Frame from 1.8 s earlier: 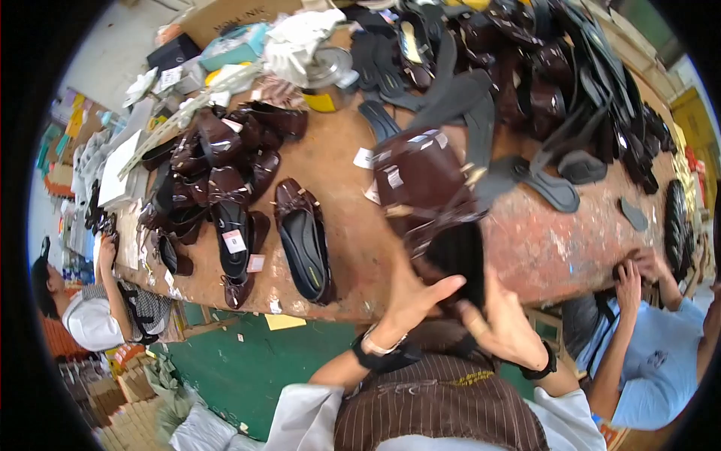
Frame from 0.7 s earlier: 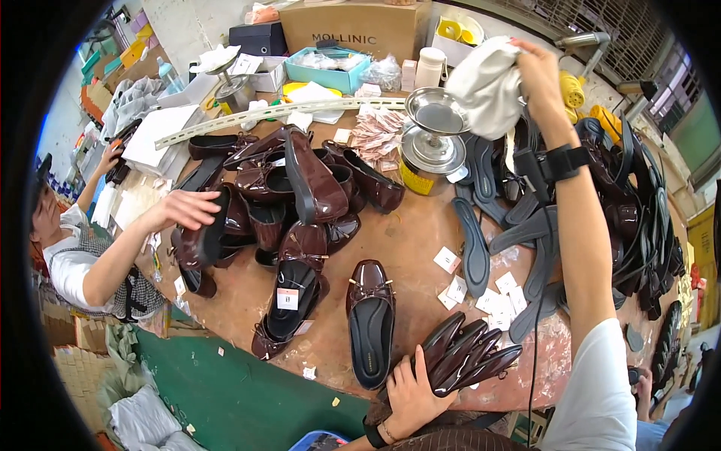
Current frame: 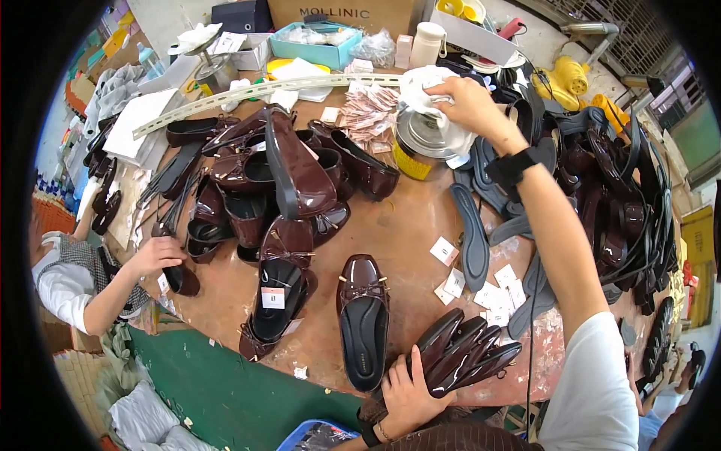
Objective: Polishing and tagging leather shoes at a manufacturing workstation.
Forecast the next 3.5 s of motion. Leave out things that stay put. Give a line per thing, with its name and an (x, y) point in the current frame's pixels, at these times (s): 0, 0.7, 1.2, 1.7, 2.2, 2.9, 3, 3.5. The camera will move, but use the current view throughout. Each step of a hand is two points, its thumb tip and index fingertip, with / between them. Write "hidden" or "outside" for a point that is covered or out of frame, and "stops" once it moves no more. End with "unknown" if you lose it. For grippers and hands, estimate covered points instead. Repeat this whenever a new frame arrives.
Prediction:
white polishing cloth: (430, 99) hidden hidden (543, 286) (443, 339) (441, 392) (500, 359) (496, 350)
burgundy flat with bow: (491, 363) (491, 344) (491, 344) (492, 358) (512, 398) (526, 402) (503, 424) (517, 413)
burgundy flat with bow: (473, 353) (476, 354) (477, 353) (473, 344) (488, 333) (480, 344) (454, 370) (464, 351)
burgundy flat with bow: (455, 350) (456, 353) (456, 354) (453, 342) (472, 320) (458, 335) (444, 354) (453, 334)
burgundy flat with bow: (437, 338) (434, 342) (434, 343) (431, 332) (448, 309) (425, 346) (423, 351) (434, 327)
left hand: (452, 388)/(415, 347) (446, 390)/(412, 345) (446, 389)/(412, 345) (455, 375)/(403, 341) (445, 388)/(407, 348) (388, 365)/(399, 328) (411, 374)/(403, 330) (447, 387)/(432, 337)
right hand: (437, 105)/(426, 94) (427, 93)/(429, 90) unknown

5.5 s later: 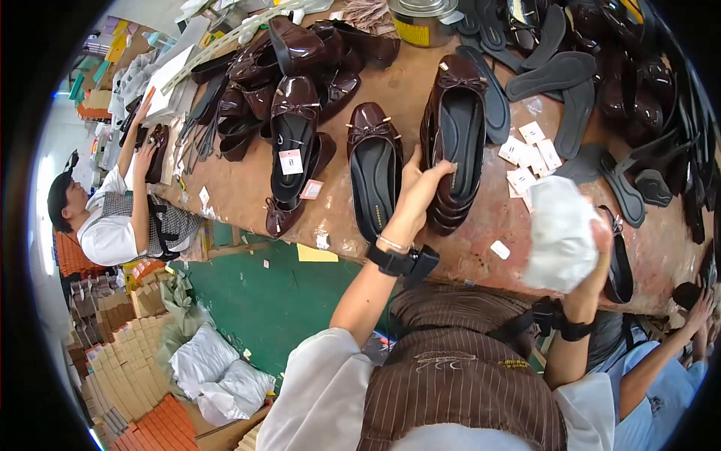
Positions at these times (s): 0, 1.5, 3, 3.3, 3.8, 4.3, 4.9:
white polishing cloth: (560, 233) (405, 171) hidden hidden hidden hidden hidden
nested pair of burgundy flats: (374, 171) (396, 228) (212, 83) (214, 91) stops
burgundy flat with bow: (460, 135) (447, 129) (447, 129) (447, 129) (440, 136) (463, 204) (463, 193)
left hand: (452, 162)/(444, 147) (403, 283)/(397, 235) (202, 98)/(201, 102) (173, 103)/(177, 106) (436, 192)/(421, 155) (431, 232)/(420, 195) (425, 225)/(440, 192)
right hand: (596, 230)/(576, 201) (421, 182)/(426, 166) outside (554, 213)/(547, 207) (534, 221)/(528, 216) (577, 182)/(578, 158) (453, 228)/(459, 231)

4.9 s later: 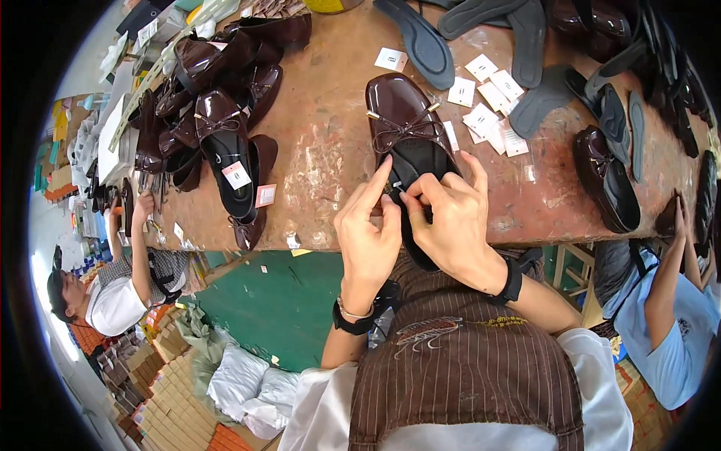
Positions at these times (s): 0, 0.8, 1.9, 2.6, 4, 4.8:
burgundy flat with bow: (410, 158) (411, 159) (411, 159) (318, 179) stops
burgundy flat with bow: hidden hidden hidden (416, 181) (412, 158) (412, 175)
white and pink paper tag: hidden hidden hidden hidden (478, 202) (456, 219)
left hand: (382, 201)/(388, 161) (396, 187)/(391, 184) (391, 209)/(384, 181) (325, 203)/(321, 189) (391, 185)/(392, 171) (402, 180)/(403, 177)
right hand: (412, 197)/(419, 199) (436, 214)/(441, 203) (417, 210)/(426, 200) (525, 187)/(512, 179) (411, 193)/(421, 194) (453, 206)/(444, 202)

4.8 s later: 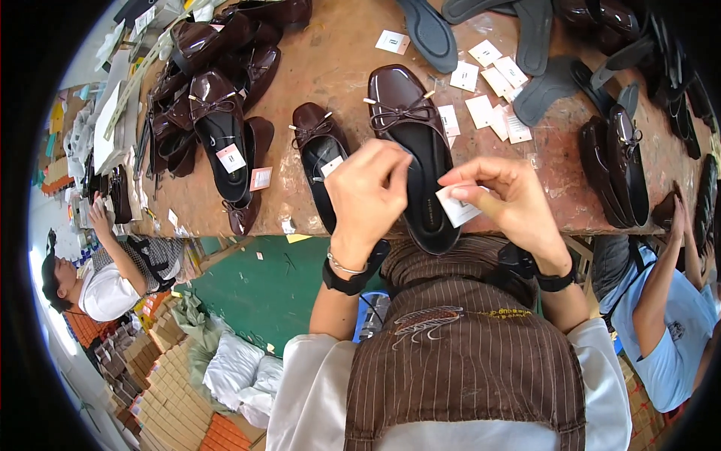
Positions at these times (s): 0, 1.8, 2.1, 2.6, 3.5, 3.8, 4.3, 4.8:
burgundy flat with bow: (412, 158) (309, 139) (317, 167) (307, 147) stops
white and pink paper tag: (457, 204) (341, 146) (320, 172) stops
white and pink paper tag: hidden hidden hidden hidden (432, 165) (420, 169) (415, 165) (444, 149)
left hand: (401, 163)/(402, 159) (325, 159)/(327, 182) (295, 182)/(288, 189) (380, 144)/(380, 137) (367, 127)/(372, 121) (384, 146)/(389, 128) (392, 159)/(385, 128) (392, 166)/(369, 143)
right hand: (454, 190)/(445, 186) (532, 179)/(533, 175) (527, 159)/(531, 154) (424, 146)/(428, 139) (436, 160)/(421, 153) (420, 154)/(415, 144) (406, 155)/(411, 145) (476, 140)/(479, 131)

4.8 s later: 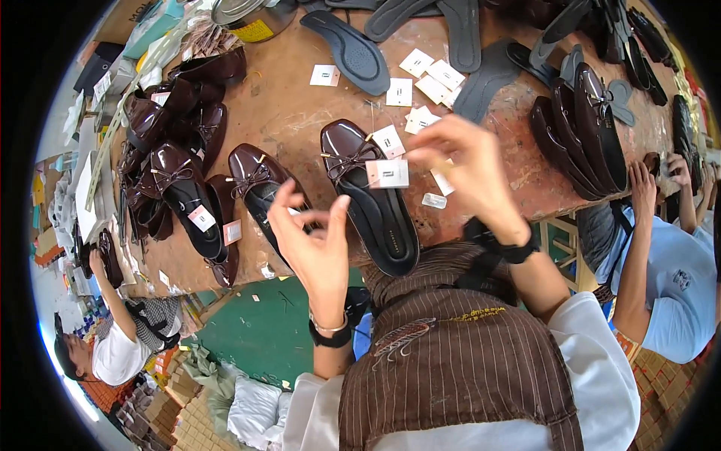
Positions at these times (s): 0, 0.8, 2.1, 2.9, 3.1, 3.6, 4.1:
burgundy flat with bow: (265, 197) (304, 221) (294, 209) stops
burgundy flat with bow: (370, 197) (261, 215) stops
burgundy flat with bow: hidden (373, 207) (371, 193) (380, 200) stops
white and pink paper tag: hidden hidden (426, 195) (411, 238) (398, 230) (391, 225) (386, 221)
left hand: (342, 201)/(317, 184) (262, 235)/(248, 234) (360, 224)/(355, 200) (360, 209)/(361, 207) (357, 210)/(362, 201) (362, 213)/(351, 193) (364, 209)/(347, 196)
right hand: (416, 157)/(418, 147) (487, 178)/(472, 158) (376, 221)/(379, 212) (397, 228)/(395, 223) (394, 218)/(385, 210) (373, 210)/(378, 207) (370, 211)/(371, 203)

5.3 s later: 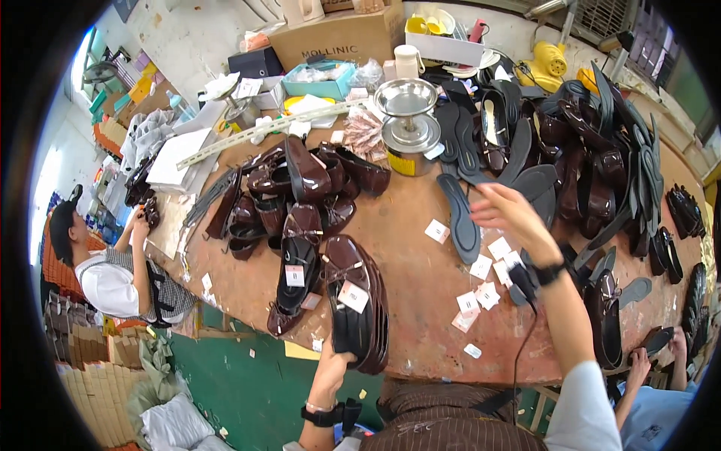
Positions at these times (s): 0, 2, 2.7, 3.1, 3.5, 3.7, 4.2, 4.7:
white polishing cloth: hidden (390, 112) (387, 167) (391, 252) (422, 291) (439, 226) (401, 120) (395, 130)
left hand: (355, 358)/(353, 328) (205, 258)/(188, 263) (353, 199)/(370, 174) (394, 265)/(377, 247) (389, 291)/(412, 277) (408, 282)/(416, 273) (468, 315)/(471, 306) (557, 362)/(567, 349)
right hand: (489, 187)/(481, 190) (410, 116)/(406, 98) (408, 184)/(392, 151) (448, 225)/(402, 205) (425, 291)/(409, 281) (437, 202)/(431, 192) (407, 128)/(407, 125) (395, 145)/(397, 144)

